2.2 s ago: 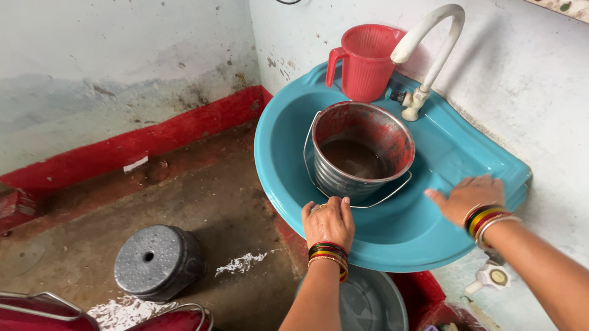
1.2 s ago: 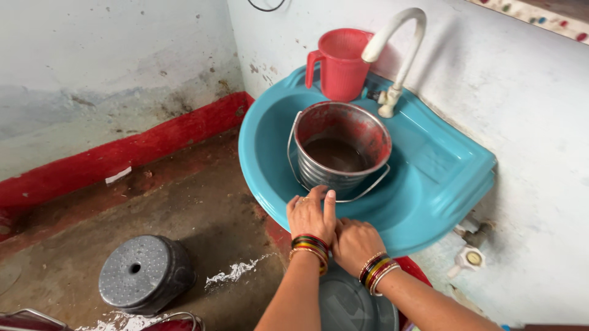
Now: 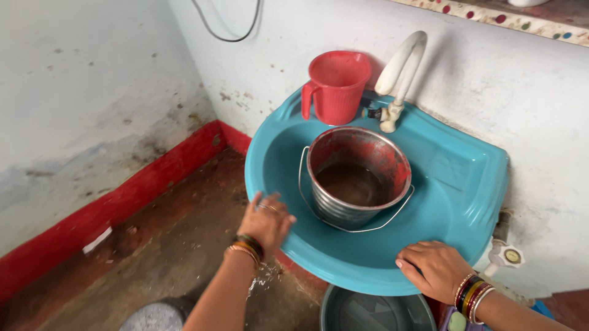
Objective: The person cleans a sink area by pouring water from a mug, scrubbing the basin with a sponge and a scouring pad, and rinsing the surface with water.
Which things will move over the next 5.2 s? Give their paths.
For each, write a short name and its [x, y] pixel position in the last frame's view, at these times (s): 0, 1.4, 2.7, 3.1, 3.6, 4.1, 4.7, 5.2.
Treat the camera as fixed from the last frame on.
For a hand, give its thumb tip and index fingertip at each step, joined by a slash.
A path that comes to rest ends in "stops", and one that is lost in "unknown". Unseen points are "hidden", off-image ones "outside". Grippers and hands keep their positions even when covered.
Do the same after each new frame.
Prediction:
left hand: [294, 219]/[289, 218] [280, 193]/[261, 188] [293, 193]/[263, 183] [331, 126]/[339, 135] [320, 150]/[327, 169] [341, 152]/[347, 163] [324, 141]/[325, 150] [325, 146]/[327, 157]
right hand: [400, 262]/[402, 261] [261, 230]/[271, 207] [332, 275]/[345, 257] [365, 146]/[349, 153] [350, 156]/[343, 155] [381, 119]/[378, 131] [376, 132]/[370, 148] [367, 156]/[365, 155]

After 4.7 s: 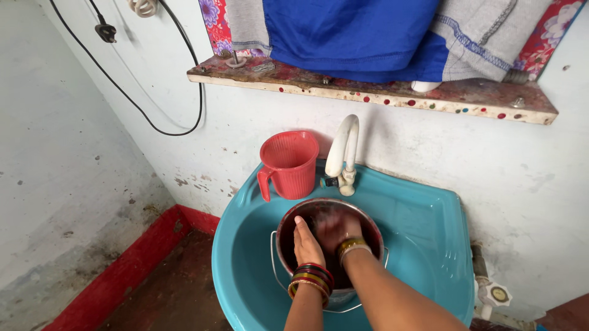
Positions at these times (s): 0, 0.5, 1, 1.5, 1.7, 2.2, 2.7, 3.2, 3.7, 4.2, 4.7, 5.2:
left hand: [297, 218]/[299, 221] [299, 219]/[302, 226] [320, 176]/[331, 180] [381, 185]/[361, 181] [392, 228]/[370, 205] [390, 274]/[383, 236] [421, 311]/[397, 291] [408, 301]/[397, 314] [404, 303]/[393, 319] [407, 301]/[395, 318] outside outside
right hand: [342, 195]/[341, 213] [339, 214]/[337, 213] [333, 156]/[329, 166] [381, 192]/[378, 179] [399, 225]/[406, 205] [411, 258]/[416, 216] [407, 255]/[411, 216] [417, 288]/[410, 260] [418, 230]/[411, 211] [430, 243]/[418, 230] [428, 317]/[421, 304] outside

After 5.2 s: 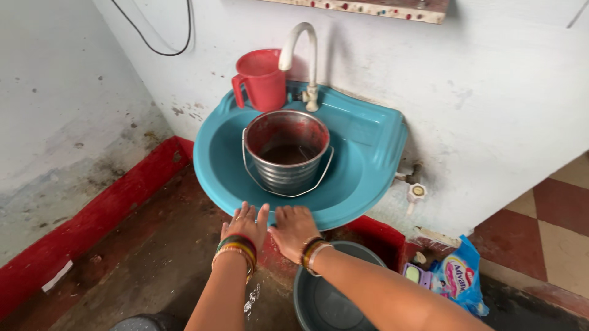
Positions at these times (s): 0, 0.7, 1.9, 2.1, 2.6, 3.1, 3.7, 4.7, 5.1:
left hand: [265, 205]/[253, 203] [265, 208]/[248, 204] [270, 208]/[246, 205] [270, 215]/[244, 204] [274, 214]/[252, 208] [273, 214]/[254, 211] [275, 215]/[251, 207] [263, 229]/[253, 203] [268, 228]/[258, 211]
right hand: [274, 229]/[279, 213] [334, 204]/[339, 202] [297, 212]/[307, 214] [322, 206]/[330, 210] [295, 211]/[307, 214] [294, 212]/[306, 212] [314, 210]/[318, 206] [331, 195]/[336, 200] [331, 195]/[336, 200]

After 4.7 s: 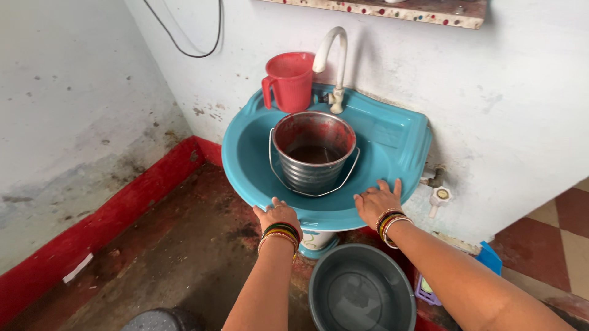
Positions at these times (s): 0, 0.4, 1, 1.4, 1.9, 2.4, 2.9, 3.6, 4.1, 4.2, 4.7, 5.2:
left hand: [292, 227]/[281, 202] [297, 226]/[286, 210] [301, 219]/[283, 201] [296, 203]/[282, 203] [301, 205]/[281, 201] [301, 209]/[280, 200] [312, 209]/[281, 205] [347, 201]/[339, 212] [351, 205]/[341, 214] [325, 205]/[313, 214] [360, 202]/[347, 209] [366, 215]/[340, 199]
right hand: [359, 196]/[362, 201] [359, 197]/[362, 202] [360, 196]/[364, 202] [289, 224]/[295, 211] [343, 223]/[352, 212] [355, 221]/[352, 204] [339, 225]/[339, 213] [355, 194]/[364, 198] [356, 194]/[367, 203] stops

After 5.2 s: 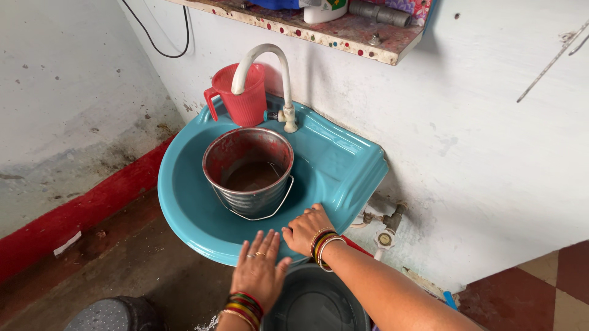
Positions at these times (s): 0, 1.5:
left hand: [285, 256]/[267, 232] [267, 254]/[247, 233]

